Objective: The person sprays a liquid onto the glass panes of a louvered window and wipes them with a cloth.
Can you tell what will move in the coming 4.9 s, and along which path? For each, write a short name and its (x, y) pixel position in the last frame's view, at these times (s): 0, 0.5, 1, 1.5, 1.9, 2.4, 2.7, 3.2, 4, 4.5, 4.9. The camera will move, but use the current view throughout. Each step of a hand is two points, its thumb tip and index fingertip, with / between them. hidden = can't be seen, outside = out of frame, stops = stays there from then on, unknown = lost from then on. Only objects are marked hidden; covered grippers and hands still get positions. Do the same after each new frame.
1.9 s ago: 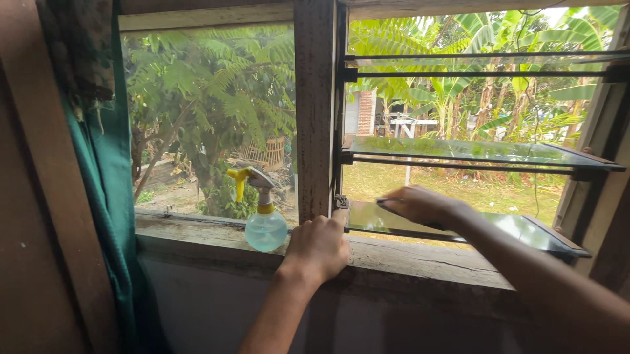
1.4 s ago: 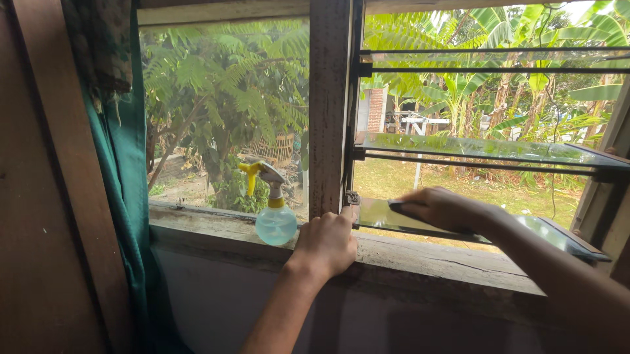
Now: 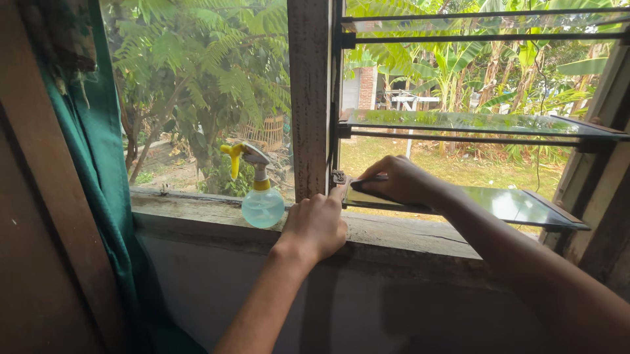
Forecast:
dark cleaning cloth: (376, 191) (371, 183) (401, 194) (497, 178) (533, 216) (512, 220) (481, 207) (492, 207) (425, 198) (416, 198) (406, 214)
left hand: (332, 220)/(339, 181) (337, 219)/(338, 189) (346, 213)/(345, 212) (346, 209)/(344, 210) (350, 212)/(347, 214) (348, 213)/(347, 213) (345, 212)/(348, 213) (340, 212)/(346, 209) (334, 210)/(337, 201) (333, 214)/(337, 196) (325, 216)/(338, 181)
right hand: (362, 189)/(359, 182) (367, 183)/(358, 178) (389, 189)/(382, 178) (487, 179)/(504, 174) (494, 185)/(510, 193) (487, 193)/(482, 185) (430, 172)/(434, 170) (448, 172)/(453, 177) (377, 169)/(384, 171) (385, 182)/(389, 190) (379, 198)/(364, 185)

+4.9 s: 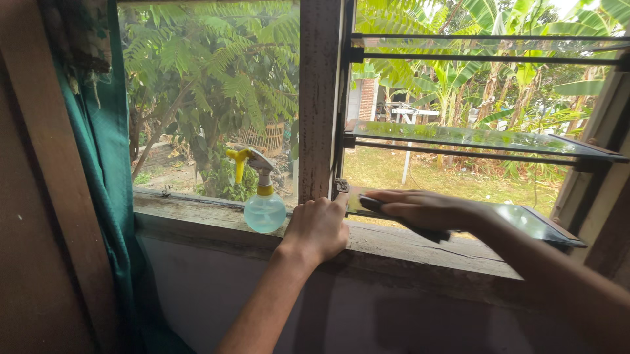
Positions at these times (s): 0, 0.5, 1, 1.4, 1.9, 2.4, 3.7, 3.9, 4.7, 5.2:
dark cleaning cloth: (411, 224) (375, 197) (381, 231) (492, 255) (389, 243) (506, 243) (581, 255) (578, 234) outside (578, 157)
left hand: (333, 224)/(346, 190) (332, 222)/(340, 186) (331, 218)/(342, 194) (331, 226)/(341, 201) (337, 222)/(345, 197) (345, 223)/(354, 183) (351, 227)/(352, 184) (399, 206)/(382, 215) (376, 149)/(362, 112) (374, 155)/(362, 132)
right hand: (385, 207)/(370, 195) (360, 185)/(358, 191) (361, 217)/(348, 198) (454, 222)/(446, 209) (362, 214)/(359, 212) (474, 213)/(488, 222) (577, 221)/(563, 211) (591, 206)/(551, 200) (602, 101)/(597, 86) (530, 133)/(526, 130)

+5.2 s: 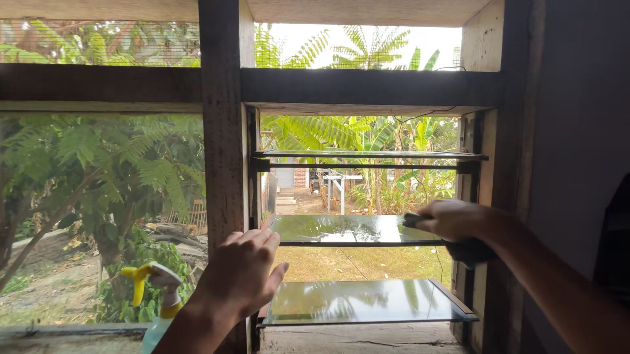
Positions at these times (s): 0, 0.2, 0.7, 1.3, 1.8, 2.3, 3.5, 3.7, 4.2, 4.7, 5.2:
dark cleaning cloth: (458, 243) (421, 224) (415, 224) (416, 226) (415, 236) (369, 241) (338, 238) (335, 228) (310, 227) (308, 230) (320, 242)
left hand: (286, 266)/(274, 242) (283, 266)/(272, 238) (262, 243)/(265, 247) (256, 243)/(266, 243) (258, 243)/(266, 246) (264, 239)/(267, 242) (265, 245)/(265, 242) (264, 245)/(266, 241) (263, 245)/(264, 241) stops
right hand: (419, 225)/(418, 219) (395, 213)/(400, 215) (383, 208)/(393, 218) (384, 210)/(385, 219) (378, 220)/(369, 222) (329, 229)/(315, 226) (307, 237)/(291, 230) (301, 218)/(298, 219) (280, 215)/(279, 212) (281, 218)/(280, 219) (278, 232)/(278, 229)

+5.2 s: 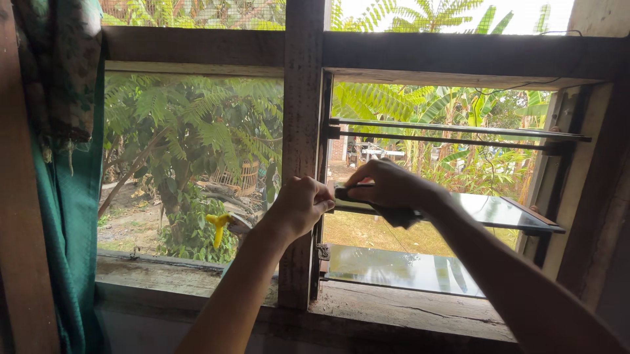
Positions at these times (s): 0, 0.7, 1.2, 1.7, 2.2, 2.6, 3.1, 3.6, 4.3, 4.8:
dark cleaning cloth: (389, 209) (420, 221) (384, 189) (470, 210) (355, 215) (484, 212) (502, 217) (492, 209) (426, 228) (482, 205)
right hand: (349, 196)/(347, 193) (374, 205)/(365, 199) (359, 177)/(353, 173) (436, 190)/(431, 193) (339, 193)/(340, 199) (463, 196)/(461, 193) (486, 193)/(485, 200) (470, 194)/(465, 200) (390, 202)/(398, 208) (433, 176)/(452, 194)

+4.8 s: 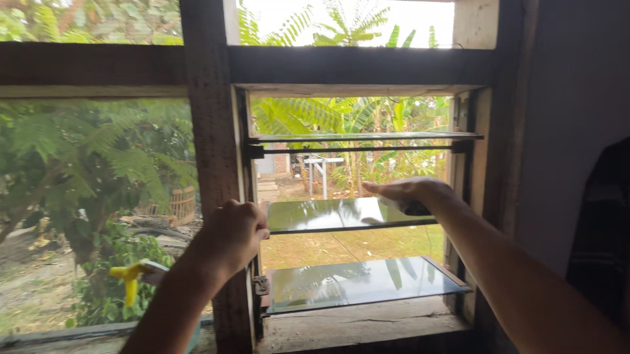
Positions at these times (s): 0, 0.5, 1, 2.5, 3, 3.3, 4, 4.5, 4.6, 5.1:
dark cleaning cloth: (411, 206) (301, 229) (400, 230) (441, 138) (431, 138) (421, 132) (381, 138) (336, 128) (333, 128) (283, 127)
left hand: (269, 231)/(266, 228) (263, 230)/(261, 226) (264, 232)/(264, 229) (292, 139)/(280, 141) (294, 149)/(282, 137) (287, 151)/(275, 134) (281, 153)/(280, 146) (259, 144)/(270, 138) (267, 138)/(270, 137) (269, 137)/(267, 132)
right hand: (365, 185)/(385, 198) (250, 199)/(277, 226) (361, 210)/(353, 207) (419, 116)/(408, 109) (420, 129)/(404, 126) (415, 131)/(409, 125) (356, 125)/(364, 132) (338, 120)/(340, 128) (330, 120)/(327, 121) (278, 132)/(291, 139)

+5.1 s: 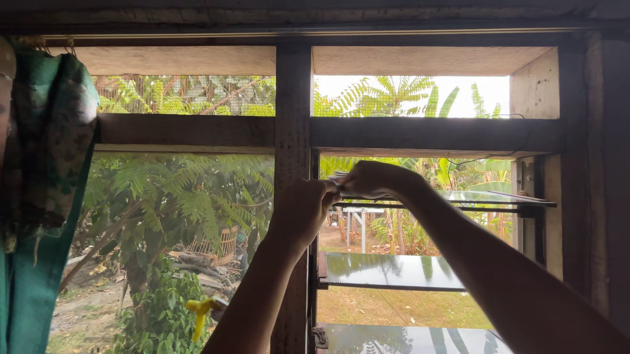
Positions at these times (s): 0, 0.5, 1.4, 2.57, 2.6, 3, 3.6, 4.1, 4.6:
dark cleaning cloth: (345, 184) (359, 196) (473, 189) (457, 192) (450, 190) (331, 180) (467, 186) (546, 240) outside
left hand: (341, 197)/(339, 192) (342, 195)/(341, 191) (344, 201)/(341, 197) (342, 198)/(338, 194) (342, 197)/(339, 194) (342, 195)/(340, 192) (338, 195)/(335, 192) (343, 205)/(338, 197) outside
right hand: (341, 188)/(350, 195) (335, 184)/(347, 195) (473, 190)/(487, 201) (454, 191)/(459, 192) (447, 191)/(454, 192) (331, 185)/(343, 195) (485, 192)/(473, 193) (574, 245)/(551, 229) outside

